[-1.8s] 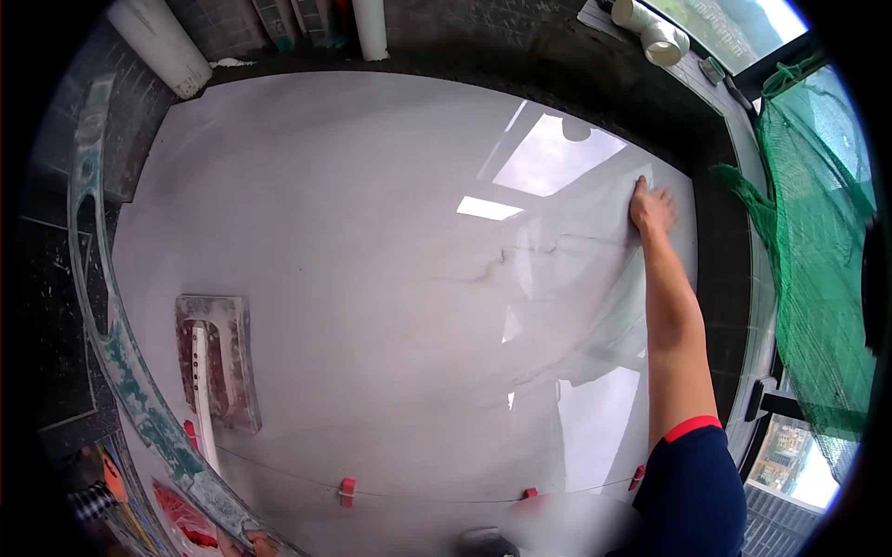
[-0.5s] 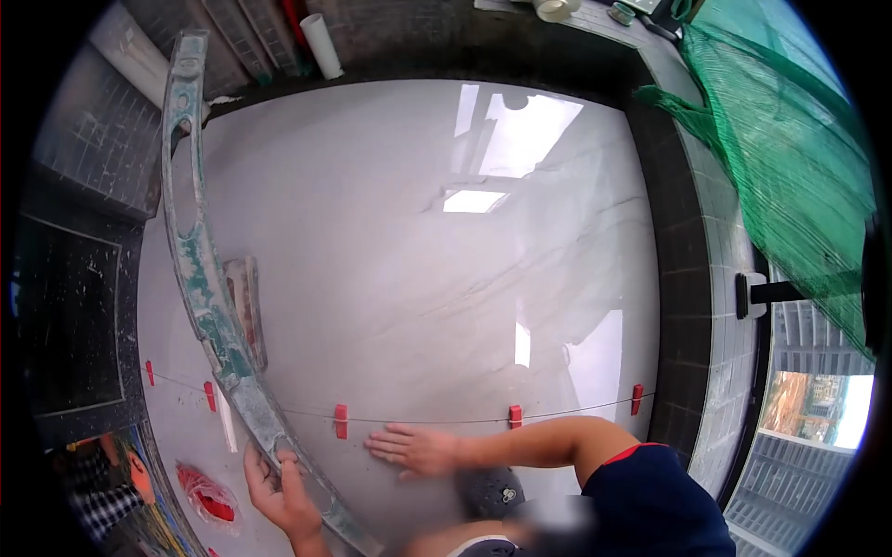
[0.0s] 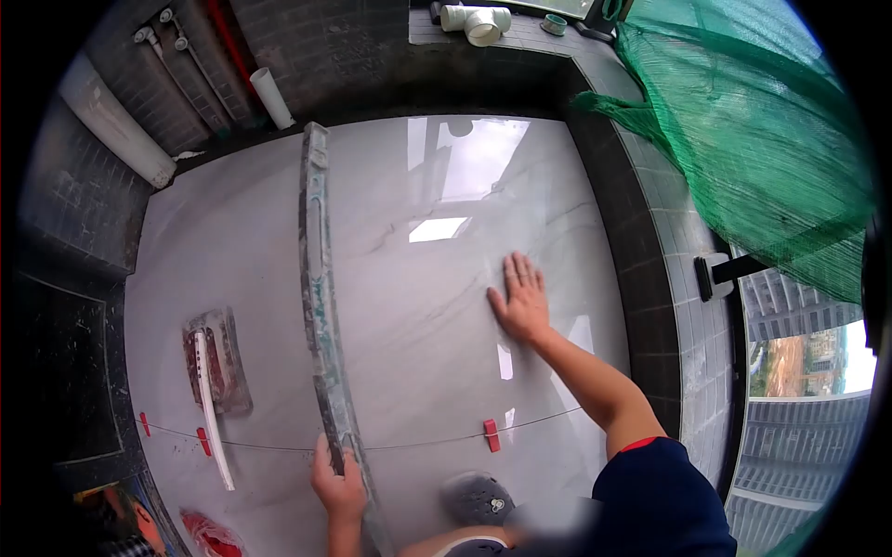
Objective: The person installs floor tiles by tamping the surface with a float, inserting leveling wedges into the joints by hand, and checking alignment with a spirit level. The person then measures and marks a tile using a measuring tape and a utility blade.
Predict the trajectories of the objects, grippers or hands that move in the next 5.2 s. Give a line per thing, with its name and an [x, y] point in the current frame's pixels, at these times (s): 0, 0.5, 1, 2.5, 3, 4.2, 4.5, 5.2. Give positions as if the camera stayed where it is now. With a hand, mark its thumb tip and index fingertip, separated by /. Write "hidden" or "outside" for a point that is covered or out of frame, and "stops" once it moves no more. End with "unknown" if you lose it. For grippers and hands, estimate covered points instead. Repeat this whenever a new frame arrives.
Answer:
long metal spirit level: [323, 320] [356, 283] [365, 304] [362, 287] [362, 287] [352, 292] [261, 379] [197, 529]
left hand: [344, 452]/[328, 433] [365, 366]/[348, 344] [364, 357]/[347, 343] [363, 436]/[344, 376] [368, 444]/[344, 376] [366, 403]/[347, 384] [260, 485]/[252, 461] outside

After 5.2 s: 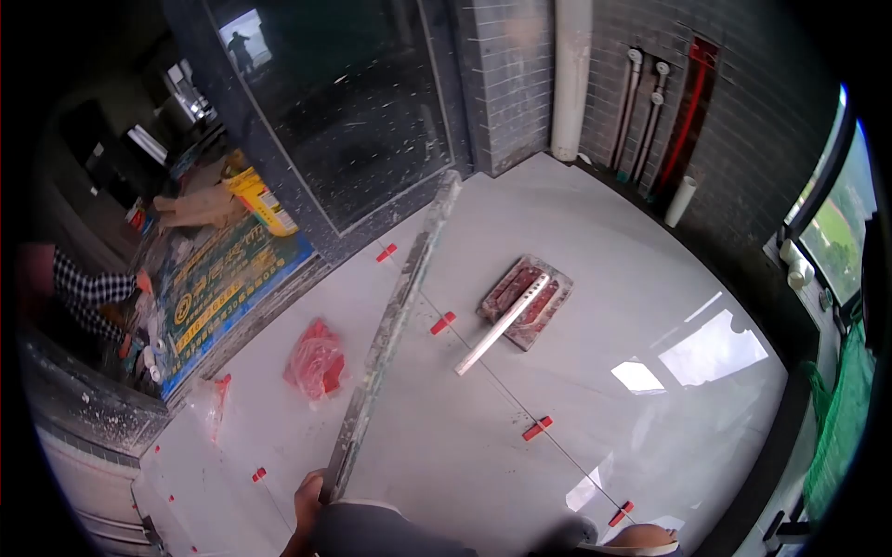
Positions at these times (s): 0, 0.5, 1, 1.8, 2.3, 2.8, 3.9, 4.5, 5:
long metal spirit level: [379, 355] [264, 456] [248, 536] outside [256, 551] stops
left hand: [335, 498]/[332, 482] outside/[291, 553] outside outside [252, 497]/[249, 483] [319, 501]/[326, 485] unknown
right hand: [658, 520]/[686, 514] [667, 451]/[684, 445] [624, 414]/[644, 397] [622, 421]/[637, 404] outside/[526, 527] [606, 533]/[605, 501] unknown

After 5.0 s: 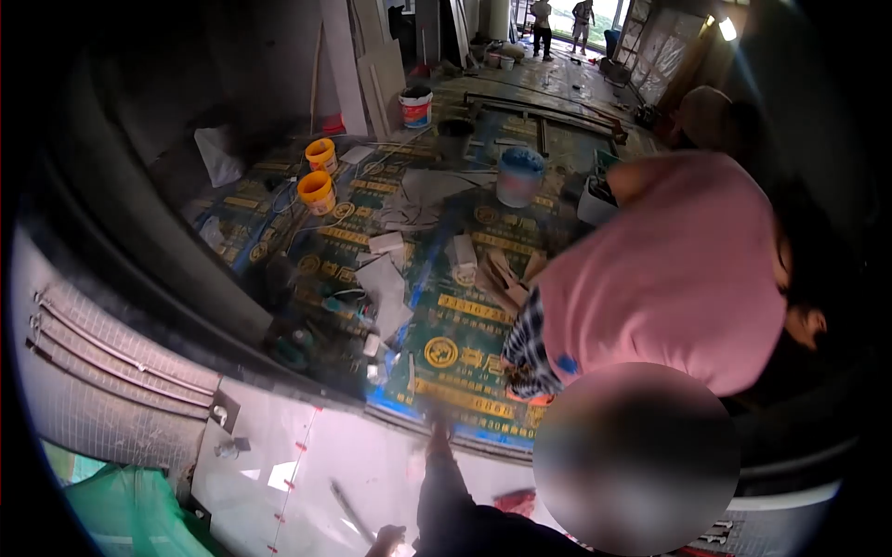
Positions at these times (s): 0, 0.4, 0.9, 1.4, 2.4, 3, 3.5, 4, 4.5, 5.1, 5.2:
left hand: [405, 523]/[408, 527] [366, 372]/[367, 376] [365, 262]/[364, 270] [361, 228]/[363, 236] [367, 114]/[369, 117] [355, 69]/[356, 72] [368, 71]/[368, 74] [373, 79]/[373, 83] [354, 142]/[350, 145] [378, 161]/[374, 161] [376, 166]/[373, 166]
right hand: [549, 468]/[552, 465] [497, 414]/[502, 411] [474, 256]/[480, 265] [476, 170]/[483, 177] [473, 121]/[473, 125] [428, 113]/[430, 120] [413, 100]/[414, 107] [406, 103]/[406, 110] [396, 112]/[392, 115] [399, 127]/[401, 132] [398, 129]/[400, 133]

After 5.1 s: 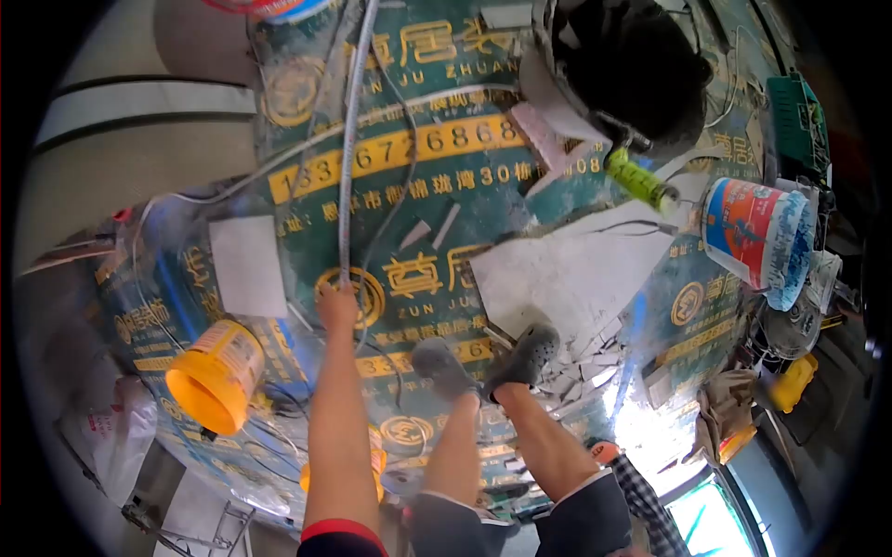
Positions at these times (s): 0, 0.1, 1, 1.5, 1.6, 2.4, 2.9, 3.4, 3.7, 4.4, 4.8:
long steel ruler: [350, 139] [350, 158] [569, 350] [698, 481] [700, 515] outside outside outside outside outside outside

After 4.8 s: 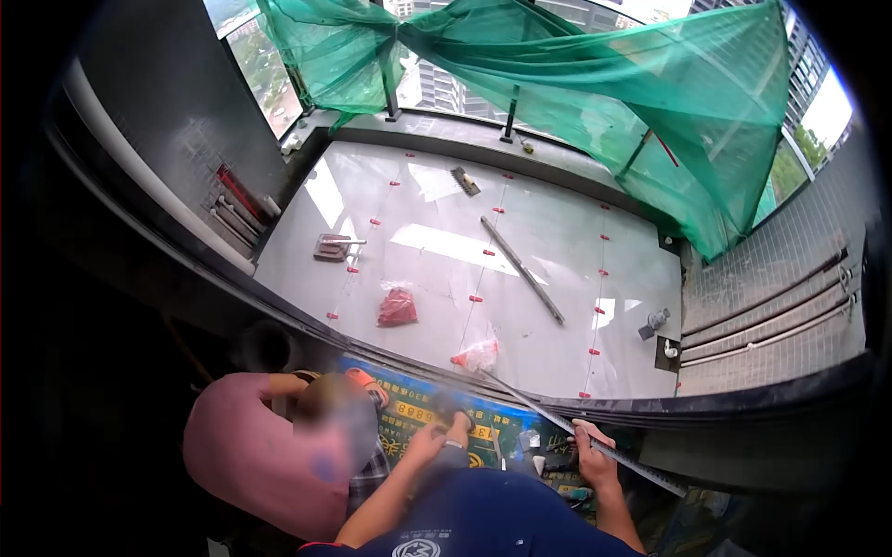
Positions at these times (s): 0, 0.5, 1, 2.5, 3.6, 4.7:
long steel ruler: [583, 433] [473, 220] [400, 113] [334, 82] [332, 128] [320, 137]
left hand: [443, 442]/[444, 430] [401, 301]/[401, 299] [352, 179]/[356, 186] [312, 115]/[314, 122] [291, 194]/[291, 198] [275, 195]/[271, 195]
right hand: [580, 430]/[576, 425] [531, 244]/[515, 253] [459, 111]/[449, 126] [344, 93]/[346, 97] [353, 137]/[356, 137] [353, 164]/[361, 166]

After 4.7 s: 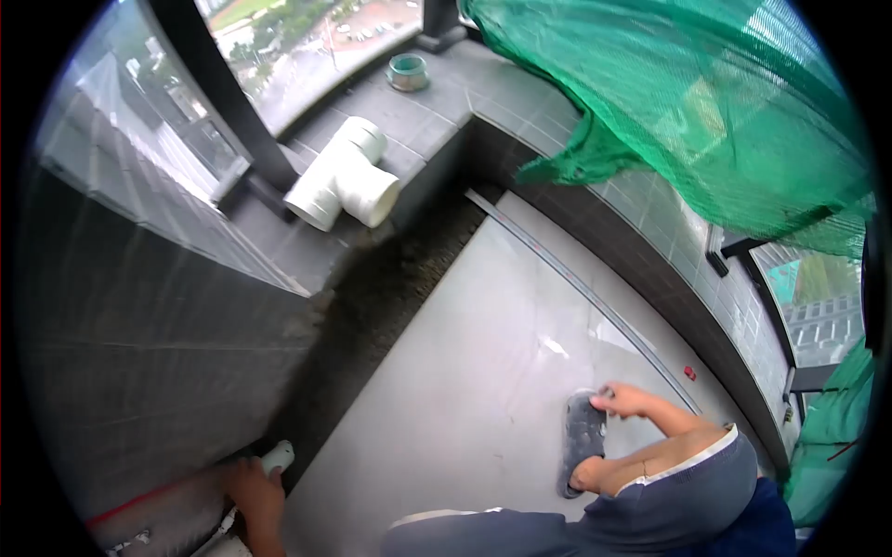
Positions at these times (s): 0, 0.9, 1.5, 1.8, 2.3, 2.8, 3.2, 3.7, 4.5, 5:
gray rubber clog: [583, 439] [642, 323] [495, 332] [527, 341] [653, 318] [672, 341] [675, 342] [657, 332] [629, 412] [565, 446]
left hand: [275, 472]/[259, 469] [270, 463]/[255, 465] [263, 460]/[252, 469] [323, 473]/[323, 471] [589, 456]/[584, 445] [590, 455]/[592, 416] [565, 434]/[568, 404] [579, 488]/[590, 463] [537, 491]/[545, 470] [495, 446]/[496, 426]
right hand: [593, 400]/[603, 391] [654, 304]/[687, 291] [526, 351]/[528, 323] [556, 367]/[555, 336] [678, 359]/[690, 335] [695, 374]/[706, 354] [703, 375]/[713, 351] [696, 337]/[704, 309] [655, 407]/[647, 390] [538, 420]/[549, 379]

